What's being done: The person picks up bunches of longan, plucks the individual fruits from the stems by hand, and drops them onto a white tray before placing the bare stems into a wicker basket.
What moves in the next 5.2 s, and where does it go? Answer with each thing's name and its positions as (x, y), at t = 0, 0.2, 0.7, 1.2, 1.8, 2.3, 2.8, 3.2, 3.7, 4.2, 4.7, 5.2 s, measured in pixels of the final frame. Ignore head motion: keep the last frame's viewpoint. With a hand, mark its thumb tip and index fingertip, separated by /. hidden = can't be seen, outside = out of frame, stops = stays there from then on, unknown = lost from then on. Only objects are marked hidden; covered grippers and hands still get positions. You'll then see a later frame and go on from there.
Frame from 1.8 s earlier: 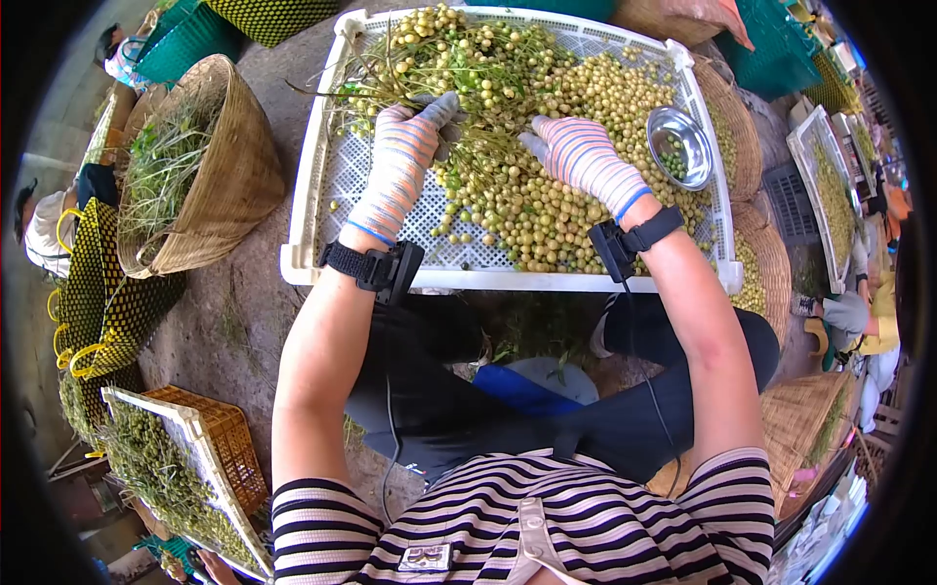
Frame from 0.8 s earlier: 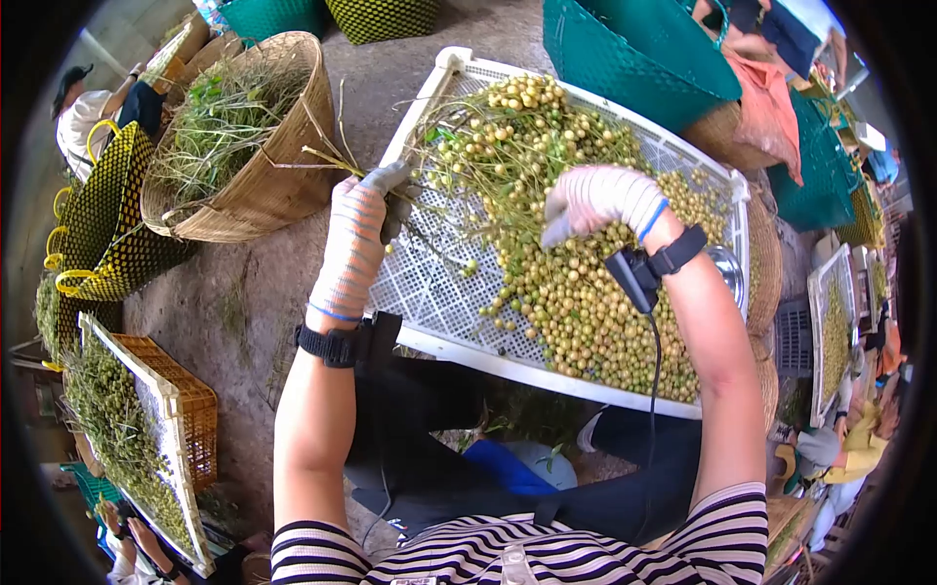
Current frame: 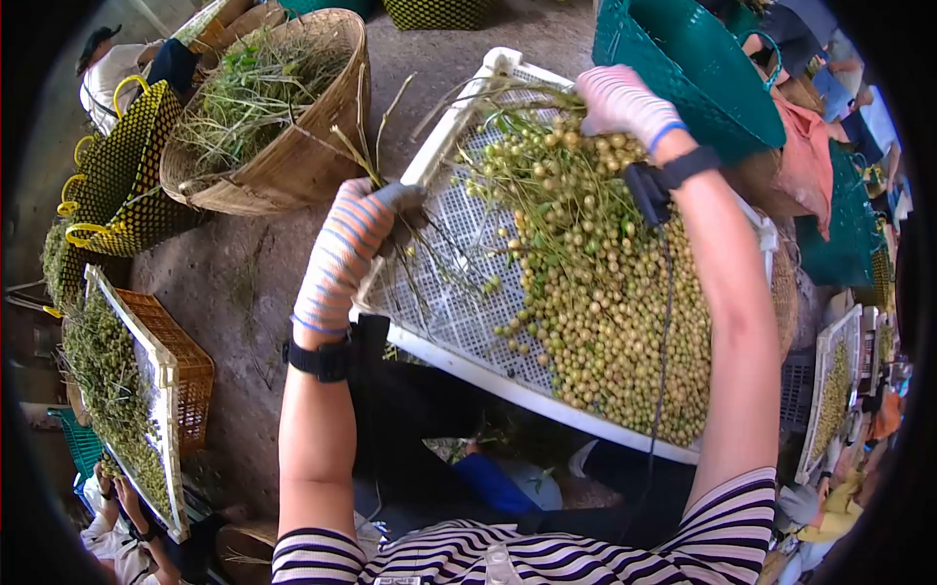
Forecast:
bundle of longan stems: (388, 197) (403, 212) (465, 228) (563, 232) (599, 260) (605, 276) (607, 277) (613, 291) (592, 268) (538, 244) (576, 266) (555, 244)
forked longan sprig: (549, 117) (607, 153) hidden hidden hidden hidden hidden hidden hidden hidden hidden hidden
left hand: (419, 193)/(411, 214) (427, 203)/(425, 220) (492, 241)/(503, 247) (600, 261)/(610, 248) (623, 289)/(608, 271) (622, 296)/(612, 292) (632, 290)/(630, 287) (642, 301)/(635, 299) (625, 273)/(621, 272) (567, 237)/(565, 266) (614, 265)/(608, 265) (591, 245)/(592, 242)
right hand: (597, 124)/(598, 106) (647, 165)/(652, 145) (633, 251)/(652, 209) (676, 248)/(681, 224) (636, 318)/(644, 281) (613, 327)/(622, 320) (632, 344)/(654, 320) (620, 315)/(626, 307) (653, 327)/(655, 320) (621, 260)/(642, 245) (595, 307)/(600, 299) (636, 293)/(650, 282)

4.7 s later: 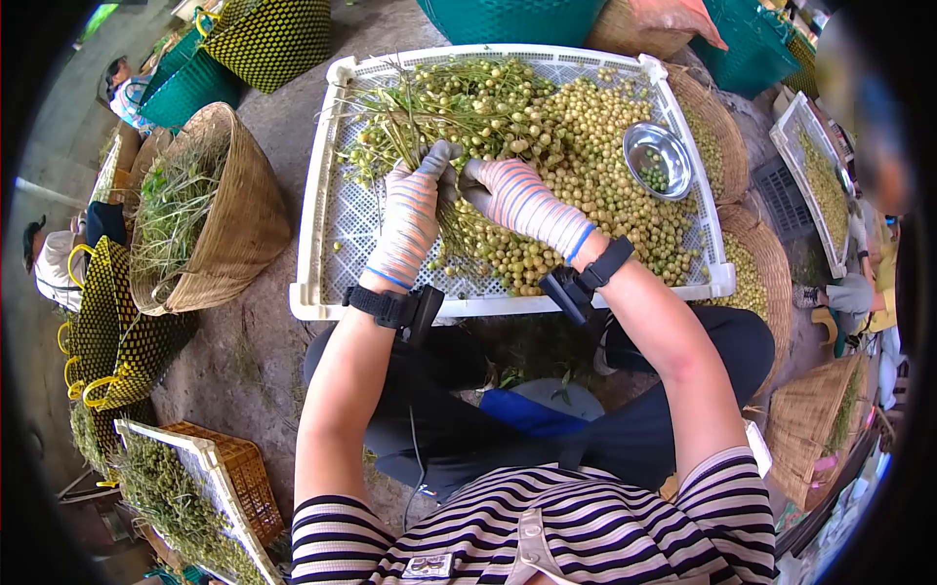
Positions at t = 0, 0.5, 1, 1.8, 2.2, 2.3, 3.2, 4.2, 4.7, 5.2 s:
bundle of longan stems: (420, 167) (387, 159) (374, 147) (338, 165) (368, 157) (384, 160) (455, 136) (451, 140) (436, 133) (430, 130)
left hand: (446, 147)/(449, 152) (411, 143)/(416, 142) (410, 119)/(417, 111) (348, 136)/(364, 137) (382, 137)/(399, 152) (407, 139)/(419, 152) (495, 139)/(489, 134) (485, 132)/(479, 132) (465, 123)/(462, 122) (465, 117)/(465, 117)
right hand: (469, 192)/(473, 184) (506, 164)/(515, 149) (452, 92)/(449, 82) (495, 184)/(517, 184) (514, 126)/(515, 112) (512, 121)/(513, 108) (494, 173)/(489, 158) (523, 174)/(535, 171) (543, 180)/(552, 170) (548, 186)/(550, 150)

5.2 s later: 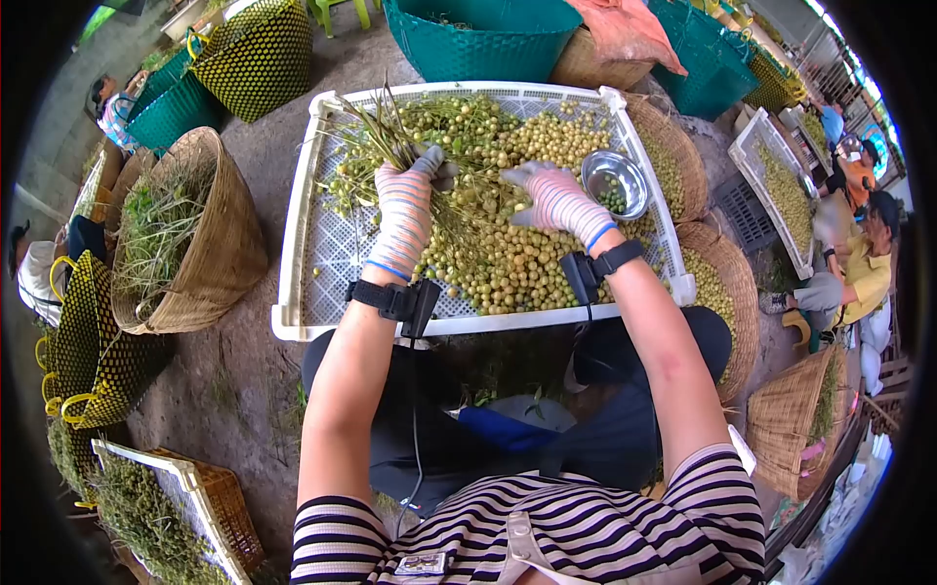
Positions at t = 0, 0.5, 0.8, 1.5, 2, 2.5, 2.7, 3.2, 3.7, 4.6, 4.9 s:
bundle of longan stems: (407, 161) (409, 168) (414, 168) (405, 171) (398, 174) (394, 172) (389, 173) (384, 181) (358, 182) hidden hidden
left hand: (438, 149)/(438, 149) (438, 153)/(439, 153) (443, 153)/(440, 154) (431, 154)/(429, 154) (423, 153)/(421, 151) (410, 149)/(409, 150) (407, 149)/(406, 150) (405, 160)/(405, 160) (369, 155)/(368, 155) (315, 424)/(298, 406) (332, 218)/(317, 187)
right hand: (512, 211)/(513, 178) (475, 212)/(482, 200) (495, 208)/(498, 191) (513, 204)/(520, 187) (525, 221)/(529, 178) (479, 237)/(470, 216) (480, 239)/(472, 225) (510, 218)/(524, 207) (540, 213)/(545, 206) (468, 97)/(466, 83) (461, 95)/(461, 83)

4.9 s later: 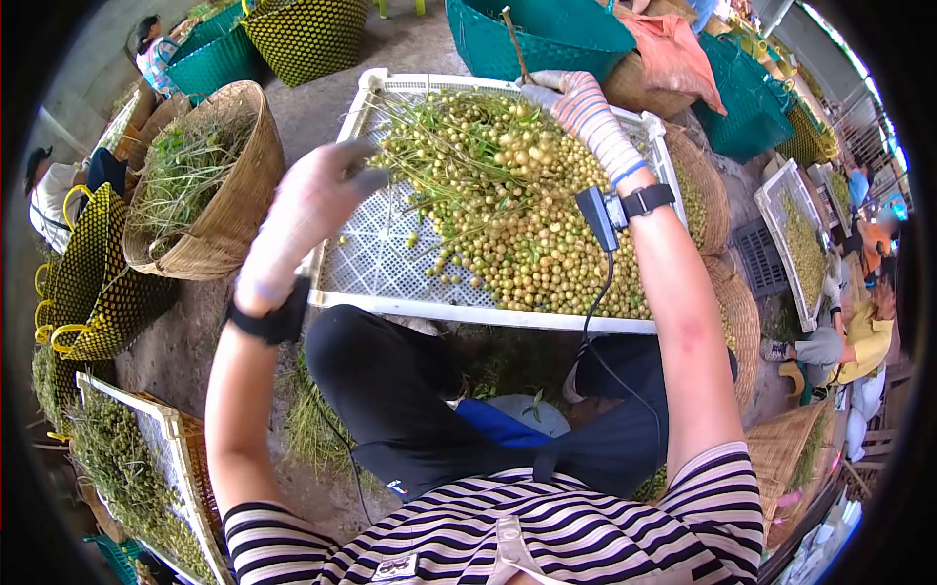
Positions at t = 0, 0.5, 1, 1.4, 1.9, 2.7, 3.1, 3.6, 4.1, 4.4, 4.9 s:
long-stalked longan branch: (527, 105) (511, 149) (522, 157) (519, 153) (509, 138) (512, 139) (512, 139) (513, 122) (495, 111) (509, 118) (504, 116)
left hand: (384, 183)/(372, 151) (525, 161)/(522, 156) (532, 164)/(530, 161) (530, 157)/(530, 153) (521, 142)/(523, 136) (525, 145)/(529, 138) (525, 146)/(527, 140) (527, 123)/(529, 118) (513, 109)/(513, 108) (524, 114)/(522, 119) (518, 111)/(518, 114)
right hand: (522, 93)/(523, 82) (539, 160)/(535, 136) (527, 195)/(535, 190) (541, 191)/(553, 186) (550, 193)/(561, 178) (537, 187)/(551, 182) (541, 187)/(555, 174) (558, 201)/(561, 162) (582, 167)/(576, 162) (541, 175)/(555, 163) (567, 179)/(574, 161)

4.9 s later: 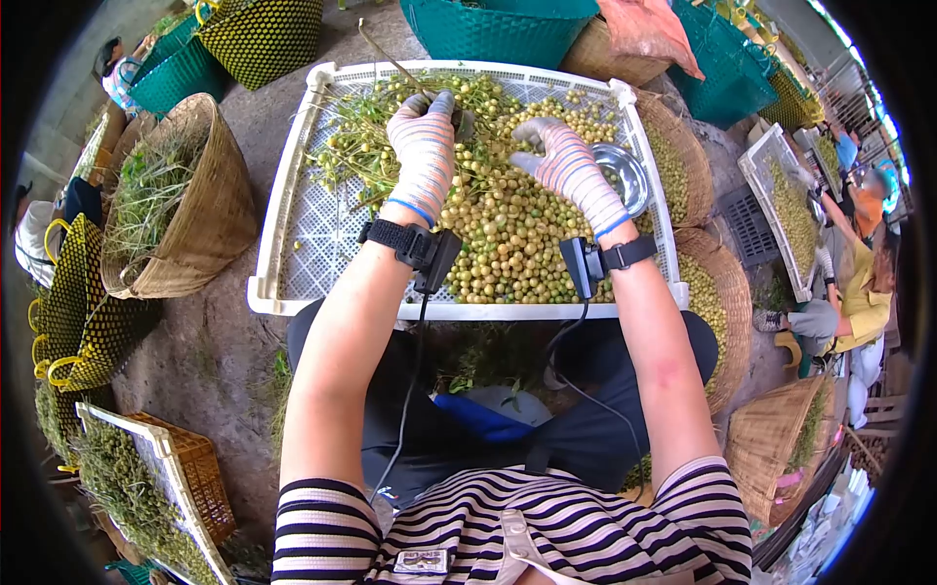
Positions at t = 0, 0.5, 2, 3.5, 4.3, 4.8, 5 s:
long-stalked longan branch: (433, 99) (423, 94) (460, 109) (447, 103) (437, 98) (445, 103) (434, 97)
left hand: (449, 92)/(449, 96) (439, 86)/(439, 91) (474, 100)/(475, 104) (460, 91)/(459, 92) (450, 89)/(450, 89) (462, 95)/(460, 92) (444, 84)/(443, 84)
right hand: (515, 160)/(523, 139) (548, 168)/(534, 145) (512, 195)/(502, 184) (526, 190)/(534, 154) (538, 188)/(538, 160) (516, 174)/(524, 165) (534, 195)/(540, 188)

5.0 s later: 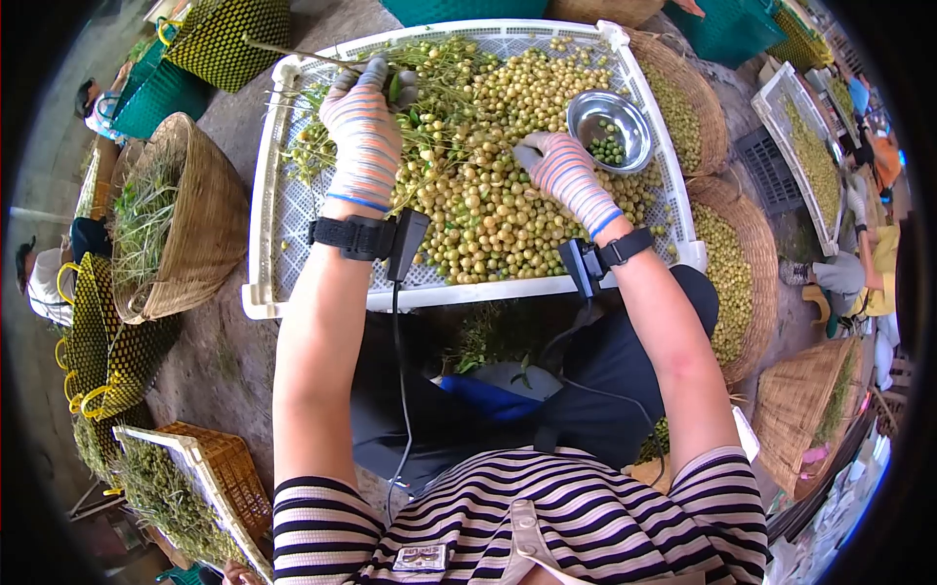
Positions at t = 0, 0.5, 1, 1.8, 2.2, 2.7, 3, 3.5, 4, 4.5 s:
long-stalked longan branch: (369, 76) (370, 78) (377, 75) (381, 77) (390, 72) (463, 89) (469, 125) (466, 109) (430, 92) (434, 89)
left hand: (377, 60)/(377, 60) (376, 63)/(377, 61) (391, 64)/(394, 61) (389, 63)/(392, 62) (400, 66)/(404, 66) (473, 88)/(462, 83) (497, 125)/(497, 126) (507, 127)/(507, 139) (465, 114)/(464, 116) (474, 98)/(476, 112)
right hand: (515, 160)/(524, 150) (496, 157)/(512, 148) (493, 129)/(484, 135) (522, 122)/(503, 126) (531, 137)/(525, 110) (496, 133)/(482, 130) (493, 157)/(489, 158) (495, 172)/(488, 175) (518, 142)/(472, 147) (499, 150)/(490, 149)

